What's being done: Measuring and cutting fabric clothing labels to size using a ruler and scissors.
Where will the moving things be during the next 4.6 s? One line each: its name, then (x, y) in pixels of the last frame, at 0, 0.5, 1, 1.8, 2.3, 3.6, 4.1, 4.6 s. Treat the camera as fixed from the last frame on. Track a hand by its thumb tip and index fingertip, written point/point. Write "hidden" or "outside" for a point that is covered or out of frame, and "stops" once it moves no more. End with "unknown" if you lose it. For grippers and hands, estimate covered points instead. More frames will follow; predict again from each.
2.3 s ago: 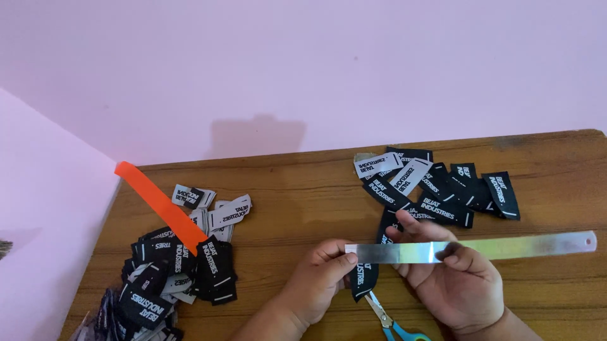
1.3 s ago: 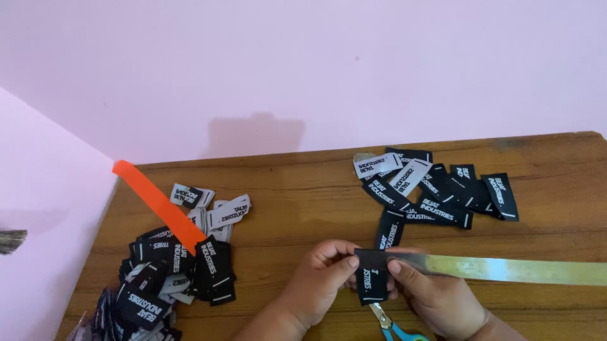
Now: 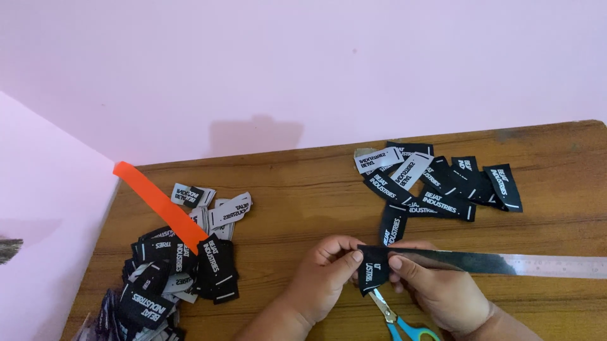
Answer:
steel ruler: (493, 264) (494, 265) (490, 260) (481, 258) (470, 260) (471, 266) (473, 264) (476, 262)
black fabric label: (374, 268) (375, 269) (375, 272) (370, 270) (376, 280) (372, 262) (373, 259) (374, 257)
left hand: (361, 254)/(365, 251) (360, 254)/(364, 251) (363, 262)/(371, 249) (354, 251)/(345, 252) (357, 267)/(343, 262) (350, 250)/(332, 248) (350, 249)/(334, 245) (350, 246)/(336, 243)
right hand: (395, 259)/(388, 249) (395, 261)/(392, 247) (393, 263)/(384, 254) (447, 246)/(425, 203) (442, 251)/(418, 255) (402, 259)/(386, 251) (404, 256)/(396, 247) (405, 254)/(398, 246)

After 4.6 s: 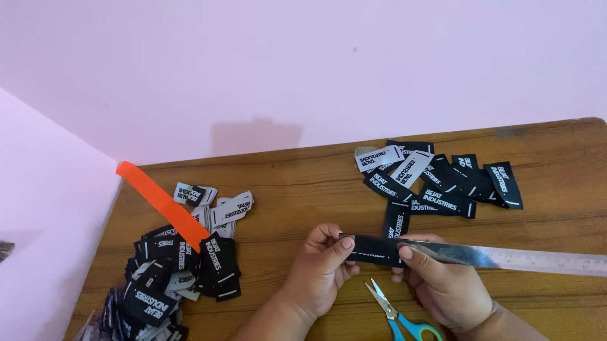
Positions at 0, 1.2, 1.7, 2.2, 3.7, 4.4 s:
steel ruler: (476, 257) (477, 255) (483, 256) (470, 252) (477, 262) (496, 273)
black fabric label: (375, 253) (375, 252) (375, 252) (371, 291) (354, 258) (375, 276)
left hand: (351, 242)/(337, 240) (350, 240)/(339, 240) (351, 240)/(338, 239) (356, 271)/(375, 256) (339, 234)/(350, 238) (364, 260)/(381, 258)
right hand: (406, 250)/(398, 242) (406, 248)/(401, 238) (405, 248)/(401, 240) (400, 273)/(386, 256) (417, 248)/(406, 233) (398, 264)/(388, 248)

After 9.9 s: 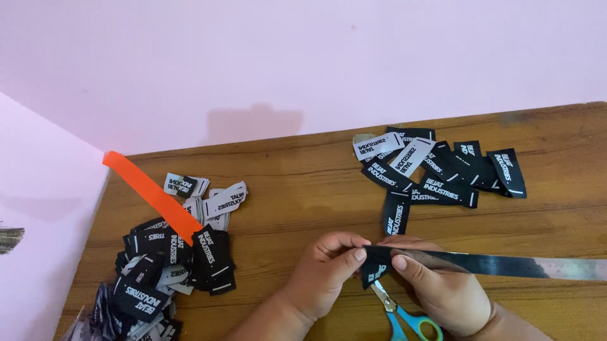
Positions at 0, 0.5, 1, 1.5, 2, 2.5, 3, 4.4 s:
steel ruler: (495, 265) (493, 261) (492, 253) (492, 258) (493, 255) (487, 258) (481, 256) (476, 254)
black fabric label: (377, 264) (376, 268) (381, 270) (379, 265) (379, 261) (380, 269) (375, 256) (377, 248)
left hand: (362, 253)/(365, 246) (366, 259)/(366, 250) (369, 261)/(368, 254) (366, 259)/(363, 250) (368, 256)/(363, 253) (370, 259)/(359, 249) (361, 251)/(353, 238) (351, 238)/(350, 233)
right hand: (395, 255)/(377, 251) (396, 258)/(385, 251) (402, 263)/(392, 254) (399, 262)/(385, 251) (397, 254)/(387, 245) (392, 262)/(386, 242) (396, 259)/(394, 250) (407, 249)/(414, 247)

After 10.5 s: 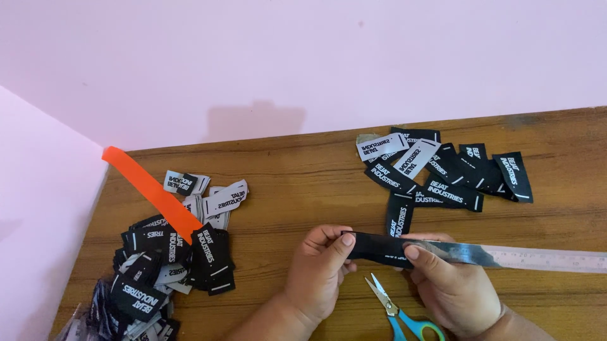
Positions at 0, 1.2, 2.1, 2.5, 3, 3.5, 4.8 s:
steel ruler: (481, 256) (484, 251) (489, 262) (490, 269) (492, 268) (487, 256) (488, 263)
black fabric label: (379, 249) (367, 255) (378, 267) (377, 268) (380, 267) (351, 253) (341, 249)
blue-handled scissors: (393, 311) (393, 311) (393, 311) (393, 311) (393, 311) (393, 311) (380, 270)
left hand: (350, 239)/(348, 233) (367, 256)/(357, 245) (365, 253)/(361, 252) (361, 255)/(362, 250) (366, 256)/(362, 253) (344, 234)/(337, 232) (340, 231)/(332, 222)
right hand: (413, 247)/(404, 239) (426, 249)/(416, 231) (422, 261)/(407, 232) (407, 264)/(398, 253) (400, 257)/(391, 276) (473, 254)/(385, 224) (417, 296)/(411, 288)

